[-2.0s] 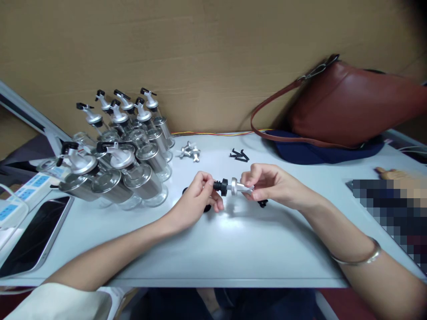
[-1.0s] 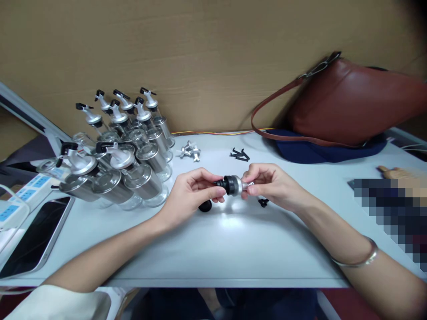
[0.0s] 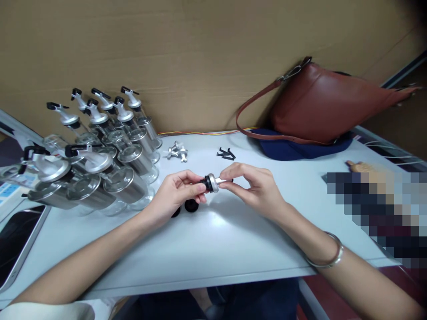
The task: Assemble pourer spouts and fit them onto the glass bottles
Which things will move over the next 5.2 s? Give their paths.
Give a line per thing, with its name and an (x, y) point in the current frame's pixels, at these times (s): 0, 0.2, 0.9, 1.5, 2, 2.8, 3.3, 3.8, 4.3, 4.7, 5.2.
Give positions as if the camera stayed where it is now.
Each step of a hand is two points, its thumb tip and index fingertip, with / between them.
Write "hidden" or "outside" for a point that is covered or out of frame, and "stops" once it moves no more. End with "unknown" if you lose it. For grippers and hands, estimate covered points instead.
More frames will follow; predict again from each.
black ribbed stopper: (206, 184) (206, 183) (213, 200) (207, 186) (209, 197) (205, 189) (205, 192) (211, 186) (210, 184) (213, 187) (211, 194)
silver pourer spout: (216, 182) (216, 183) (222, 199) (214, 186) (217, 197) (212, 189) (213, 192) (220, 185) (214, 180) (213, 181) (211, 188)
left hand: (213, 186)/(200, 186) (211, 190)/(197, 184) (216, 206)/(212, 203) (212, 185)/(196, 188) (210, 203)/(209, 201) (211, 191)/(197, 191) (211, 197)/(205, 197) (206, 187)/(210, 184) (208, 188)/(210, 182) (211, 190)/(210, 182) (211, 201)/(208, 194)
right hand: (219, 185)/(225, 186) (218, 185)/(218, 184) (220, 197)/(228, 207) (216, 189)/(209, 193) (216, 195)/(220, 205) (214, 191)/(209, 195) (212, 190)/(212, 199) (216, 179)/(216, 188) (212, 184)/(210, 178) (212, 189)/(215, 182) (210, 204)/(215, 189)

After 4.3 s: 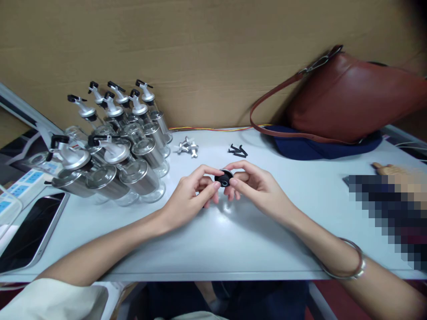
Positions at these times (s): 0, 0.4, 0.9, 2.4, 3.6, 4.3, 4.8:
black ribbed stopper: (223, 180) (227, 183) (225, 190) (228, 196) (222, 195) (220, 199) (219, 202)
silver pourer spout: (228, 176) (227, 177) (225, 184) (229, 190) (218, 184) (215, 197) (212, 206)
left hand: (222, 183)/(223, 178) (224, 186)/(223, 178) (224, 197)/(221, 190) (231, 198)/(220, 199) (226, 180)/(213, 192) (236, 181)/(212, 194) (233, 183)/(212, 197)
right hand: (226, 180)/(223, 174) (227, 184)/(228, 178) (223, 200)/(229, 185) (234, 202)/(230, 192) (226, 189)/(219, 186) (231, 193)/(226, 203) (231, 197)/(221, 203)

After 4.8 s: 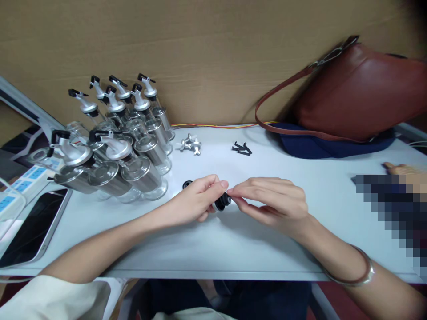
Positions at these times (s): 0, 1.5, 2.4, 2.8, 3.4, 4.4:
black ribbed stopper: (223, 201) (222, 201) (235, 185) (247, 185) (241, 173) (218, 187)
silver pourer spout: (216, 204) (214, 204) (222, 187) (235, 186) (233, 172) (216, 177)
left hand: (238, 181)/(216, 196) (226, 188)/(212, 200) (234, 194)/(223, 180) (235, 191)/(229, 180) (230, 172)/(221, 169) (221, 167)/(212, 166)
right hand: (236, 195)/(226, 202) (241, 195)/(239, 207) (254, 168)/(255, 181) (260, 154)/(267, 168) (235, 178)/(231, 164) (250, 154)/(250, 154)

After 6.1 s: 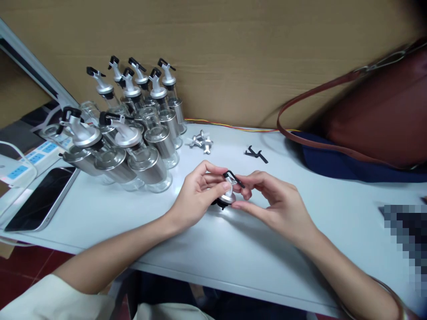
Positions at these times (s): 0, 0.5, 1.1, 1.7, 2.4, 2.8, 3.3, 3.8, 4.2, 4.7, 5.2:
black ribbed stopper: (222, 204) (224, 207) (226, 208) (238, 189) (238, 184) (243, 179) (241, 181) (236, 182) (238, 183) (251, 186) (263, 179)
silver pourer spout: (228, 192) (229, 196) (228, 195) (240, 178) (236, 178) (233, 179) (233, 179) (228, 178) (230, 180) (239, 185) (252, 180)
black flip lever: (233, 177) (237, 180) (234, 180) (243, 168) hidden hidden (223, 175) (222, 172) (220, 181) (223, 182) (235, 184)
left hand: (238, 185)/(221, 176) (242, 189)/(225, 178) (240, 184)/(223, 178) (239, 189)/(241, 172) (238, 189)/(238, 179) (235, 191)/(235, 172) (232, 189)/(242, 171) (230, 186)/(237, 173) (235, 192)/(243, 169) (233, 188)/(234, 178) (240, 199)/(239, 170)
right hand: (230, 206)/(235, 185) (242, 192)/(241, 188) (234, 207)/(234, 192) (248, 184)/(247, 182) (249, 185)/(241, 177) (249, 185)/(249, 184) (250, 184)/(253, 196) (248, 188)/(245, 192) (245, 189)/(241, 184) (249, 189)/(242, 179) (262, 177)/(253, 174)

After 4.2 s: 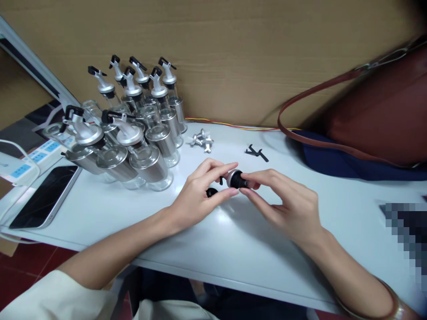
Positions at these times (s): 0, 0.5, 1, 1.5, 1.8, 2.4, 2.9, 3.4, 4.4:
black ribbed stopper: (238, 180) (252, 184) (263, 177) (264, 175) (264, 176) (269, 190) (259, 203) (253, 198) (261, 203)
silver pourer spout: (231, 178) (239, 183) (252, 177) (253, 179) (254, 178) (257, 191) (251, 192) (247, 191) (252, 194)
black flip lever: (221, 179) (224, 179) (236, 182) (240, 188) (239, 185) (240, 194) (239, 180) (236, 181) (241, 186)
left hand: (236, 190)/(244, 167) (233, 186)/(234, 176) (241, 196)/(240, 168) (246, 204)/(241, 178) (245, 203)/(247, 172) (244, 210)/(255, 179) (238, 192)/(242, 177) (236, 188)/(238, 178) (236, 197)/(245, 187)
right hand: (245, 187)/(241, 182) (249, 187)/(243, 177) (262, 174)/(254, 172) (266, 172)/(251, 171) (268, 171)/(253, 171) (263, 185)/(253, 183) (243, 197)/(250, 182) (246, 191)/(247, 183) (247, 195)/(239, 188)

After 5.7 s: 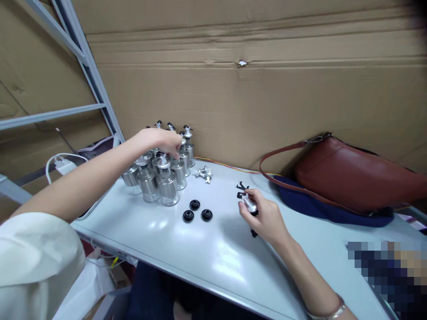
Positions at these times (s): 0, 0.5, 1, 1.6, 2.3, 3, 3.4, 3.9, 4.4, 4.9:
black ribbed stopper: (255, 212) (257, 212) (256, 212) (250, 206) (230, 218) hidden hidden hidden hidden hidden
silver pourer spout: (250, 204) (252, 206) (252, 204) (253, 192) (233, 207) (227, 209) (228, 217) (224, 222) (160, 211) (148, 209)
black flip lever: (243, 194) (245, 195) (248, 193) (261, 177) (232, 192) (230, 195) (234, 205) (228, 209) (160, 201) (146, 198)
glass bottle with steel sleeve: (177, 171) (184, 198) (198, 250) (221, 237) (221, 239) (218, 239) (217, 241) (214, 247) (159, 224) (143, 227)
right hand: (242, 202)/(242, 198) (245, 202)/(245, 198) (243, 201)/(241, 186) (260, 186)/(258, 186) (238, 200)/(239, 206) (236, 209)/(237, 218) (226, 224)/(228, 232) (222, 234)/(212, 220) (158, 234)/(152, 190) (160, 221)/(142, 191)

